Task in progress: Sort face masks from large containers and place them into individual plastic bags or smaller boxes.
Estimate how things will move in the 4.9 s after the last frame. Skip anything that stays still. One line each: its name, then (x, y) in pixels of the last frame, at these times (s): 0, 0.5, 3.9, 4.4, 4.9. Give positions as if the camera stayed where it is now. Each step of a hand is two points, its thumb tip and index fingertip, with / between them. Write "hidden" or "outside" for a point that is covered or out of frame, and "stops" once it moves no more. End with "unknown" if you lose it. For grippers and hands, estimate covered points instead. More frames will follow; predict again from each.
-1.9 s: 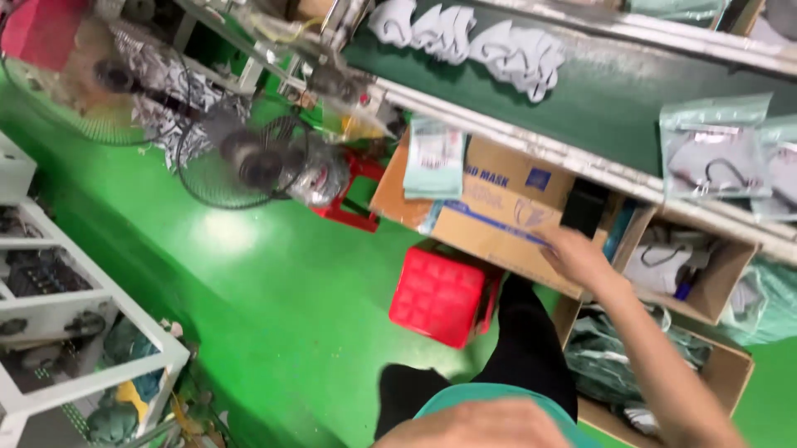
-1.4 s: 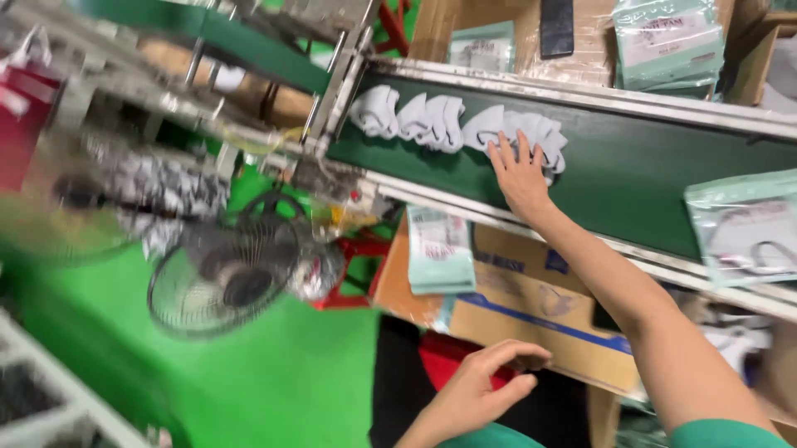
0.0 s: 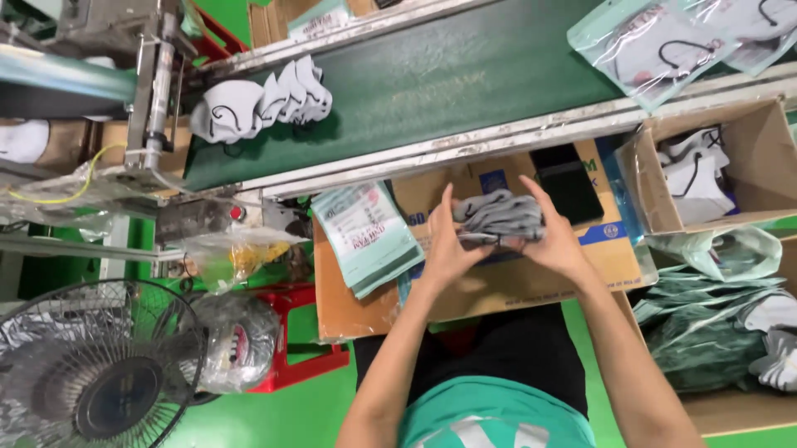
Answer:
stack of grey face masks: (501, 217) (484, 222) hidden (470, 337) (443, 279)
mint-green plastic mask bag: (365, 234) (365, 234) (508, 259) (454, 314) (451, 269)
right hand: (504, 249)/(525, 178) (491, 253)/(524, 179) (506, 280)/(509, 266) (501, 269)/(502, 253) (484, 237)/(485, 236)

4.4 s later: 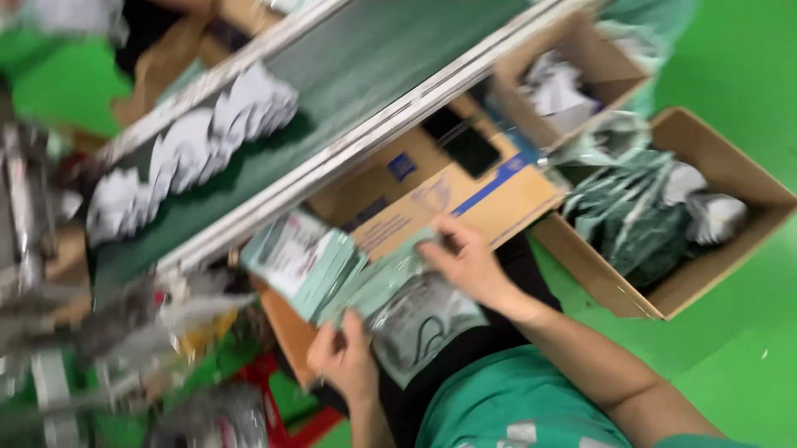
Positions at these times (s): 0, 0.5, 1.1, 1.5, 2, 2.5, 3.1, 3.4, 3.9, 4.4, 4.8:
stack of grey face masks: (420, 324) (396, 282) (395, 182) (378, 154) (359, 123) (342, 94) stops
mint-green plastic mask bag: (405, 311) (385, 270) (391, 172) (376, 149) (358, 124) (342, 101) stops
stack of grey face masks: (255, 103) (255, 103) (255, 103) (321, 58) (415, 199) (403, 225) (419, 232) (397, 239) (399, 233) (355, 238) (351, 255)
mint-green plastic mask bag: (299, 261) (299, 261) (299, 261) (299, 261) (299, 261) (299, 261) (299, 261) (299, 261) (299, 261) (286, 259) (281, 250)
left hand: (351, 314)/(354, 311) (339, 281)/(343, 279) (350, 185)/(330, 169) (330, 69)/(326, 57) (419, 232)/(366, 181) (392, 239)/(379, 220) (403, 251)/(390, 226) (399, 261)/(343, 222) (401, 254)/(361, 227) (311, 274)/(308, 265) (302, 263)/(298, 261)
right hand: (425, 250)/(419, 236) (400, 229)/(400, 228) (427, 141)/(425, 143) (446, 85)/(446, 70) (427, 212)/(410, 169) (554, 97)/(565, 71) (456, 214)/(443, 203) (402, 262)/(391, 192) (409, 249)/(392, 206) (358, 219)/(354, 216) (342, 246)/(341, 243)

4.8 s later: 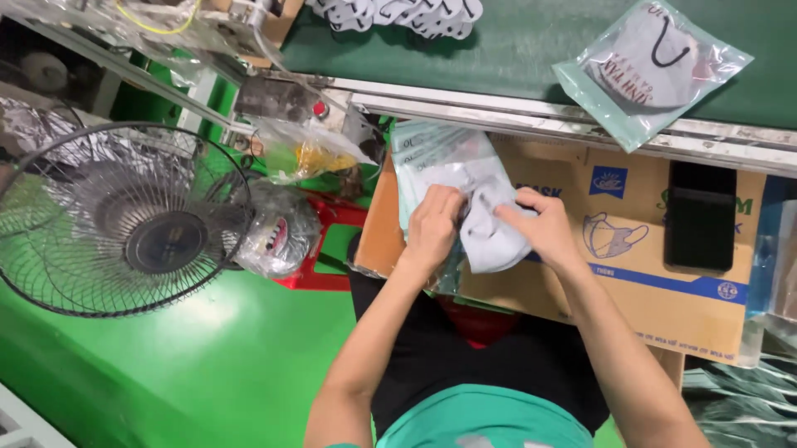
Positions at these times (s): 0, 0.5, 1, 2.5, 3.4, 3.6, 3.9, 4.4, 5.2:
stack of grey face masks: (493, 224) (493, 237) (462, 218) (508, 309) outside stops
mint-green plastic mask bag: (448, 172) (482, 179) (454, 195) (519, 296) outside stops
stack of grey face masks: hidden hidden hidden hidden outside (589, 33) (607, 230) (560, 249) (577, 270)
left hand: (458, 203)/(458, 200) (457, 238)/(440, 216) (456, 256)/(456, 243) (459, 274)/(461, 267) (551, 26)/outside (588, 71)/(609, 45) (578, 253)/(592, 174) (552, 283)/(544, 206) (570, 283)/(555, 200)
right hand: (499, 215)/(499, 210) (532, 231)/(542, 214) (497, 266)/(491, 251) (546, 282)/(547, 279) outside (710, 154)/(758, 103) (604, 244)/(616, 200) (541, 277)/(621, 211) (559, 292)/(643, 225)

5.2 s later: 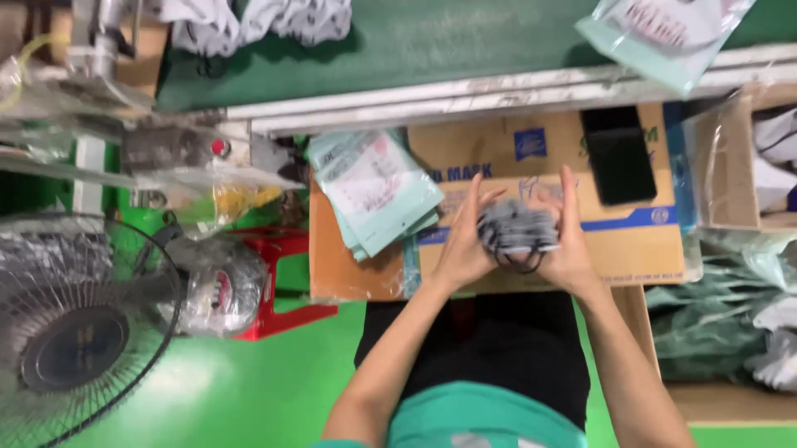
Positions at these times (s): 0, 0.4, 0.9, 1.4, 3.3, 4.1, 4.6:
stack of grey face masks: (517, 230) (534, 199) (448, 209) (435, 196) (447, 247) hidden hidden
mint-green plastic mask bag: (376, 187) (376, 187) (367, 171) (400, 143) (450, 231) (606, 61) (606, 61)
stack of grey face masks: hidden hidden hidden hidden hidden outside (292, 138)
left hand: (514, 245)/(478, 169) (409, 225)/(407, 209) (364, 210)/(360, 208) (327, 212)/(287, 192) (408, 238)/(410, 230) (398, 224)/(375, 182) (323, 171)/(255, 119)
right hand: (507, 256)/(562, 170) (529, 200)/(531, 185) (425, 194)/(427, 180) (408, 187)/(411, 175) (488, 221)/(487, 208) (301, 45)/(233, 14) (363, 131)/(330, 115)

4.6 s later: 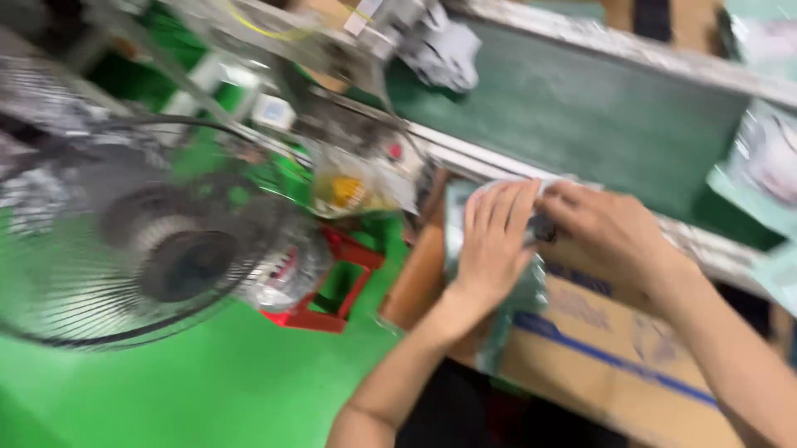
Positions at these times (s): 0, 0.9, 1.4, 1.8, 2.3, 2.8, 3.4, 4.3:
stack of grey face masks: (513, 205) (645, 343) (654, 316) (536, 288) (590, 319) (584, 320) (579, 382) (504, 324)
mint-green plastic mask bag: (479, 255) (479, 255) (479, 255) (494, 226) (572, 273) (567, 276) (571, 362) (497, 314)
left hand: (532, 247)/(526, 187) (634, 358)/(645, 280) (564, 309)/(571, 292) (511, 274)/(521, 261) (589, 356)/(585, 350) (571, 346)/(571, 331) (559, 400)/(571, 376) (474, 294)/(476, 289)
right hand: (566, 227)/(546, 201) (612, 347)/(703, 306) (671, 320)/(667, 319) (551, 282)/(564, 266) (609, 326)/(623, 310) (625, 368)/(616, 346) (586, 395)/(597, 380) (544, 304)/(547, 297)

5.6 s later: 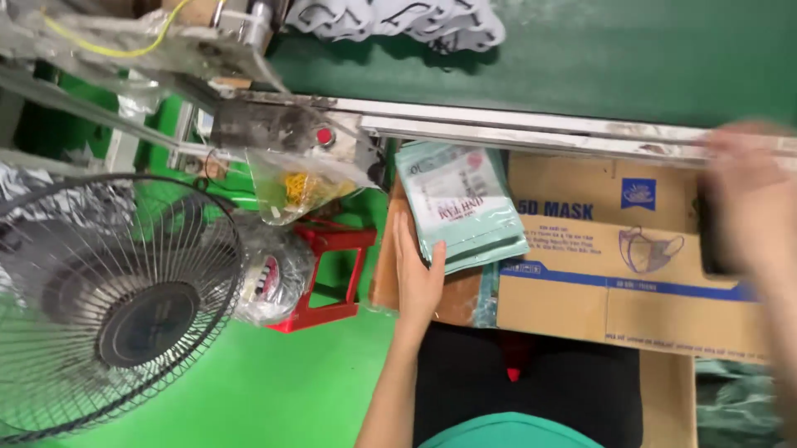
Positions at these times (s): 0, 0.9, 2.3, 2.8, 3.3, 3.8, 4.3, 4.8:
stack of grey face masks: (438, 21) (422, 112) (609, 247) (538, 268) (544, 268) (546, 221) (611, 303) (594, 337)
mint-green plastic mask bag: (458, 202) (458, 202) (468, 196) (482, 201) (514, 209) (546, 221) (620, 292) (607, 309)
left hand: (443, 243)/(404, 214) (454, 198)/(424, 151) (487, 239)/(489, 228) (503, 245)/(506, 239) (528, 275)/(508, 243) (577, 319)/(574, 303) (577, 323)/(567, 303) (547, 320)/(543, 309)

